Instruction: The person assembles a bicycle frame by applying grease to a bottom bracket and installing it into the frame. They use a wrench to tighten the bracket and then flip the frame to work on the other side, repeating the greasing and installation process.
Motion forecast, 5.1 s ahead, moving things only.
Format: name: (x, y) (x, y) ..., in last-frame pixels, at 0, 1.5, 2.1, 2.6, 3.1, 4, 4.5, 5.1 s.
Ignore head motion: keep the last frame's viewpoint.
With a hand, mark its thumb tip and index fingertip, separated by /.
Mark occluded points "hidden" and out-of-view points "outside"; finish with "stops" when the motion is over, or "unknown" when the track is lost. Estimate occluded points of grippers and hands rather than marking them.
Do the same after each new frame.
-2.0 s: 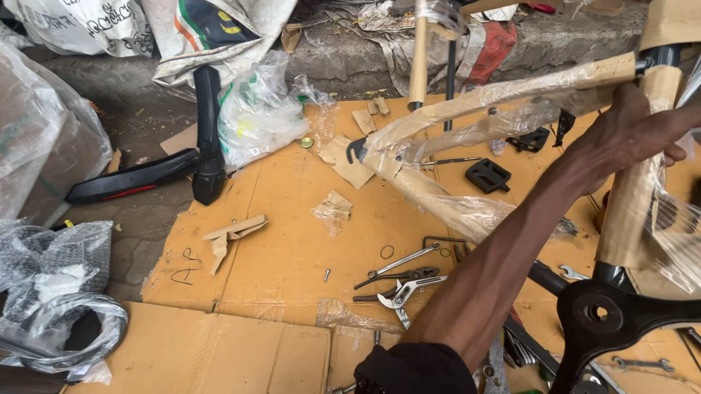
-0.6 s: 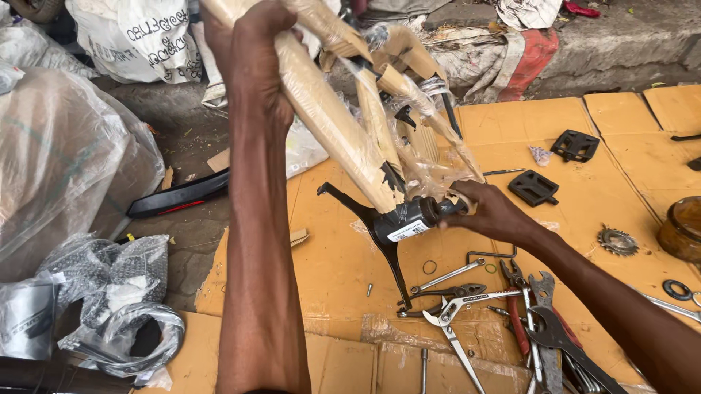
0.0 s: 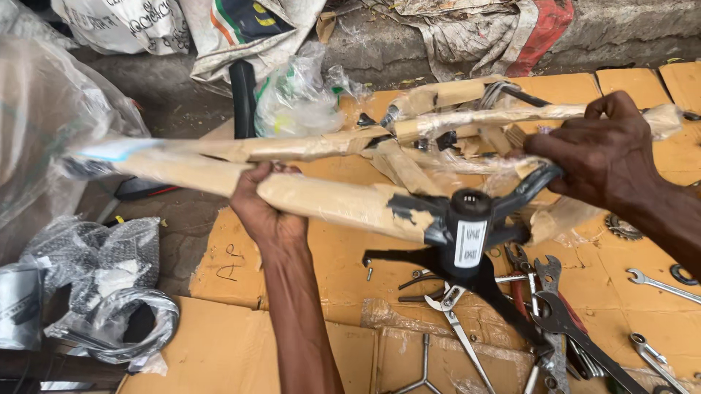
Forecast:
paper-wrapped bicycle frame: (396, 162) (438, 199) stops
brown grease tub: (698, 204) (698, 204) (698, 204) (698, 204) (698, 204) (693, 213) (508, 293) (483, 294)
bottom bracket bearing cup: (471, 201) hidden hidden hidden (455, 297) (486, 271) hidden hidden
left hand: (263, 166)/(263, 162) (434, 293)/(444, 296) (437, 291)/(448, 301) (444, 284)/(464, 297) (437, 279)/(446, 276) (467, 256)/(488, 245) (438, 263)/(469, 257) (426, 265)/(450, 261)
right hand: (528, 165)/(527, 151) (476, 305)/(478, 284) (500, 303)/(461, 286) (490, 299)/(482, 285) (651, 201)/outside (686, 261)/outside (516, 359)/(537, 266) (516, 342)/(502, 319)

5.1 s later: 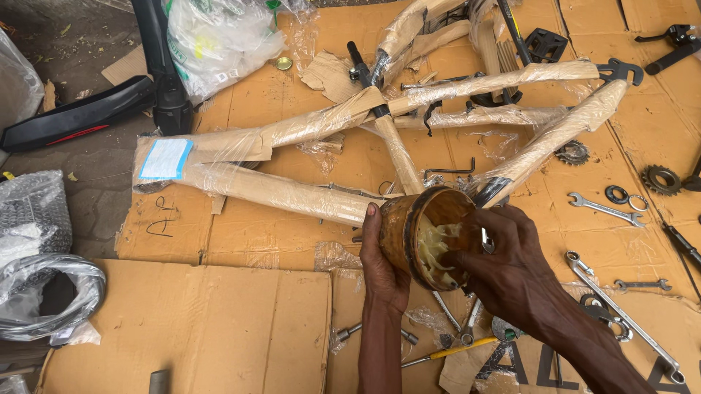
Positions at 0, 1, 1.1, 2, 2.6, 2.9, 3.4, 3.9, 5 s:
brown grease tub: (429, 238) (633, 235) (660, 234) (653, 225) stops
bottom bracket bearing cup: hidden (422, 221) (439, 220) (443, 217) (441, 204) (434, 205) (439, 210) (426, 203) (429, 206)
left hand: (369, 210)/(398, 202) (419, 221)/(429, 212) (417, 214)/(438, 210) (418, 198)/(444, 213) (433, 213)/(430, 191) (430, 212)/(425, 191) (421, 205)/(432, 195) (418, 214)/(411, 197) (431, 217)/(422, 194)

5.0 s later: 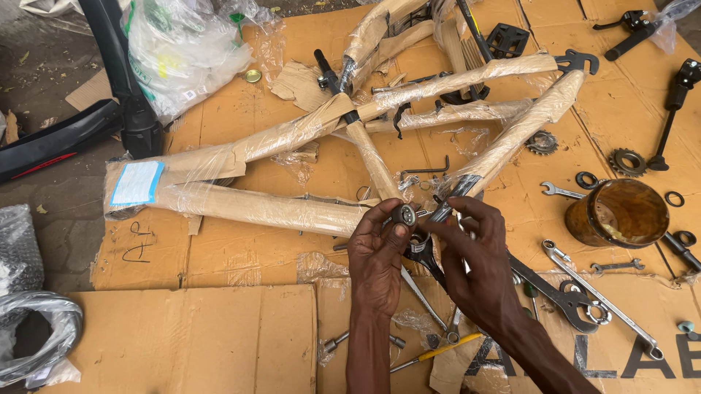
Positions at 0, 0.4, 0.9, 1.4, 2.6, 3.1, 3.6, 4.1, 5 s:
bottom bracket bearing cup: (405, 216) (411, 212) (393, 206) (384, 211) (374, 214) (375, 215) (365, 215) (368, 219) (371, 219)
black bottom bracket spindle: (681, 251) (681, 251) (681, 251) (681, 251) outside (510, 206) (463, 201) (441, 212) (415, 227)
small cardboard scrap: (447, 368) (447, 368) (466, 377) (488, 326) hidden hidden hidden hidden hidden
left hand: (407, 227)/(397, 204) (409, 223)/(398, 201) (387, 217)/(381, 198) (376, 220)/(375, 204) (360, 217)/(371, 209) (361, 218)/(372, 209) (348, 218)/(361, 207) (356, 221)/(361, 209) (362, 218)/(366, 207)
right hand: (440, 253)/(422, 224) (440, 252)/(423, 214) (494, 385)/(445, 354) (494, 321)/(502, 333) outside (519, 207)/(501, 196) (473, 226)/(458, 211) (453, 222)/(446, 206) (435, 238)/(409, 208)

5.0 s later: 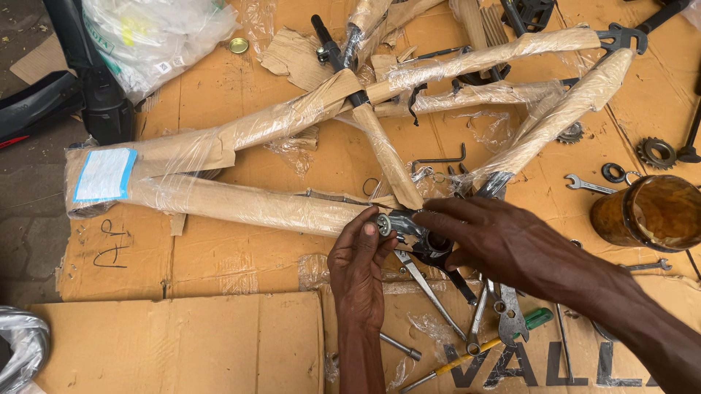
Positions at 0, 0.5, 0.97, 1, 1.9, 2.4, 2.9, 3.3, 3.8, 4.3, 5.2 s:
bottom bracket bearing cup: (383, 225) (442, 233) (439, 236) stops
left hand: (373, 226)/(376, 211) (452, 250)/(440, 206) (391, 253)/(383, 210) (388, 252)/(382, 211) stops
right hand: (459, 251)/(429, 216) (474, 239)/(460, 208) (445, 263)/(421, 238) (444, 262)/(421, 240) (435, 266)/(431, 231) (430, 262)/(439, 218) (427, 264)/(435, 228) (436, 262)/(436, 222) (434, 264)/(436, 226) stops

